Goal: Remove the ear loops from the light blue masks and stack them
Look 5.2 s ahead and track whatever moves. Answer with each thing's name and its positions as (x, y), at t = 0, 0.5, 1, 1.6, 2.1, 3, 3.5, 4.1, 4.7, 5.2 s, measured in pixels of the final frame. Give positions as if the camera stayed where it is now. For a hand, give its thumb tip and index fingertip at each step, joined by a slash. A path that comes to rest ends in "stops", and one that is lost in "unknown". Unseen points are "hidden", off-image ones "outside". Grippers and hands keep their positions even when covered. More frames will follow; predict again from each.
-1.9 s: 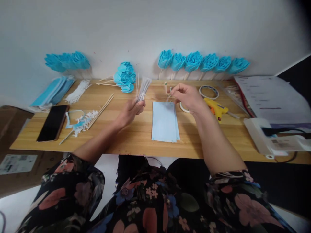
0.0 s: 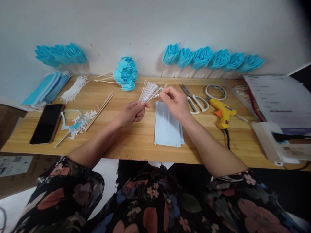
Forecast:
bundle of white strips: (146, 96) (148, 97) (144, 95) (146, 96) (151, 99) (138, 89) (141, 94) (139, 90) (151, 98) (150, 98)
long white ear loop cord: (155, 95) (159, 91) (167, 86) (178, 82) (161, 101) (169, 78) (185, 83) (141, 121) (137, 128) (137, 128)
left hand: (148, 100)/(148, 108) (150, 102)/(149, 109) (147, 100)/(145, 106) (147, 103)/(144, 109) (152, 109)/(145, 114) (141, 96)/(139, 102) (140, 100)/(138, 107) (142, 98)/(139, 104) (151, 107)/(143, 113) (149, 102)/(143, 111)
right hand: (158, 93)/(161, 99) (169, 78)/(167, 91) (183, 72)/(180, 85) (204, 64)/(199, 74) (149, 102)/(152, 105) (186, 72)/(192, 79) (240, 52)/(239, 61) (147, 99)/(148, 96) (145, 105)/(147, 106) (147, 104)/(149, 102)

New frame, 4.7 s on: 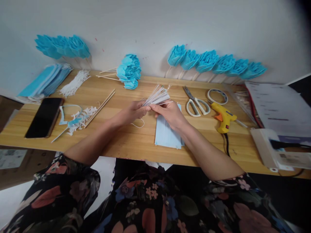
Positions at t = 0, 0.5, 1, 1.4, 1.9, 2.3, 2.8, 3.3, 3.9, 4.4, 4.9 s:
right hand: (148, 105)/(149, 106) (150, 103)/(152, 102) (151, 104)/(154, 102) (159, 95)/(161, 93) (154, 103)/(152, 106) (155, 105)/(153, 109) (155, 103)/(153, 108) (156, 103)/(153, 106) (157, 104)/(155, 107) (155, 103)/(153, 107) (152, 103)/(153, 106)

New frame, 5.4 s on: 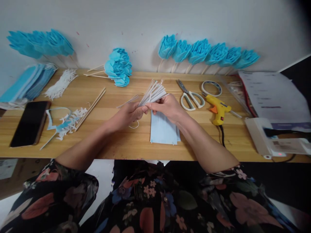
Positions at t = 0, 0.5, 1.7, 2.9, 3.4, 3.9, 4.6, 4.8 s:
bundle of white strips: (150, 96) (149, 95) (133, 84) (127, 82) (130, 79) (137, 79) (139, 82) (141, 75)
white-handled scissors: (189, 95) (189, 95) (171, 106) (144, 117) (150, 119) (149, 119) (156, 118) (153, 115)
short knotted white cord: hidden hidden hidden (130, 88) (133, 86) (139, 87) (139, 89) (141, 83)
left hand: (150, 108)/(142, 115) (148, 105)/(142, 115) (138, 92)/(136, 101) (133, 89)/(131, 105) (136, 89)/(132, 104) (142, 89)/(135, 106) (141, 91)/(132, 102) (142, 88)/(135, 101)
right hand: (144, 105)/(148, 107) (142, 105)/(146, 108) (174, 106)/(163, 106) (142, 114)/(133, 116) (149, 114)/(137, 118) (149, 118)/(139, 117) (158, 111)/(144, 119) (155, 115)/(142, 117)

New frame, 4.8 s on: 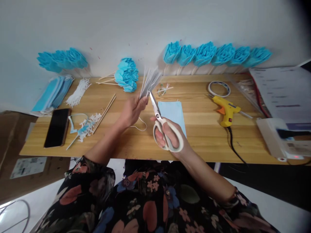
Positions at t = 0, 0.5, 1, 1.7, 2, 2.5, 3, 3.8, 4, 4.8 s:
bundle of white strips: (148, 85) (145, 87) (136, 86) (145, 93) (147, 94) (146, 95) (139, 91) (176, 127) (176, 125) (103, 146)
white-handled scissors: (160, 121) (158, 116) (161, 118) (196, 113) stops
short knotted white cord: (148, 93) (147, 94) hidden hidden hidden (217, 52) (179, 103) (174, 100) (185, 87) (79, 118)
left hand: (150, 98)/(143, 108) (147, 97)/(141, 109) (141, 94)/(135, 106) (147, 103)/(140, 111) (149, 105)/(141, 112) (147, 105)/(140, 112) (144, 100)/(136, 108) (175, 133)/(165, 133) (173, 133)/(164, 133) (106, 159)/(111, 167)
right hand: (161, 122)/(150, 122) (158, 112)/(147, 118) (176, 114)/(153, 120) (166, 96)/(161, 98) (151, 98)/(152, 102) (207, 57)/(194, 68) (183, 100)/(180, 103) (180, 100)/(177, 103) (189, 89)/(188, 91) (84, 110)/(84, 115)

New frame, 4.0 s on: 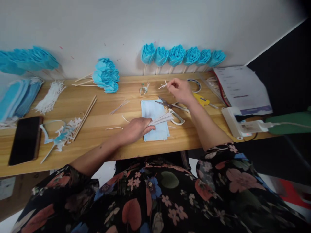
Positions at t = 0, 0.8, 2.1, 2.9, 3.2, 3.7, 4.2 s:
bundle of white strips: (158, 120) (86, 151) (137, 98) (146, 101) (146, 105) (150, 100) (144, 104)
short knotted white cord: (164, 85) (53, 125) hidden hidden hidden hidden hidden
loose thin white strips: (120, 107) (120, 107) (120, 107) (120, 107) (120, 107) (124, 104) (134, 100)
left hand: (156, 128)/(149, 129) (89, 162)/(98, 170) (141, 110)/(134, 121) (149, 110)/(139, 123) (150, 115)/(141, 127) (119, 106)/(117, 108) (134, 102)/(133, 106)
right hand: (168, 86)/(167, 88) (59, 115)/(59, 121) (132, 106)/(132, 104) (140, 100)/(143, 105) (142, 100)/(143, 106) (149, 87)/(149, 95) (140, 95)/(147, 103)

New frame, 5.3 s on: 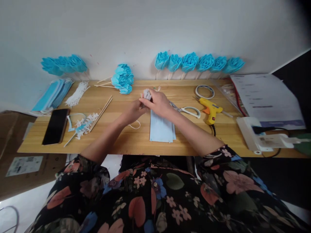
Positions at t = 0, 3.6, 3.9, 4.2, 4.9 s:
bundle of white strips: (147, 96) (142, 99) (147, 94) (144, 93) (144, 103)
left hand: (149, 108)/(149, 106) (149, 106)/(145, 107) (152, 102)/(145, 104) (147, 101)/(143, 109) (136, 93)/(142, 92)
right hand: (139, 98)/(143, 98) (135, 98)/(137, 99) (142, 85)/(146, 91) (142, 97)/(141, 97) (140, 102)/(142, 104)

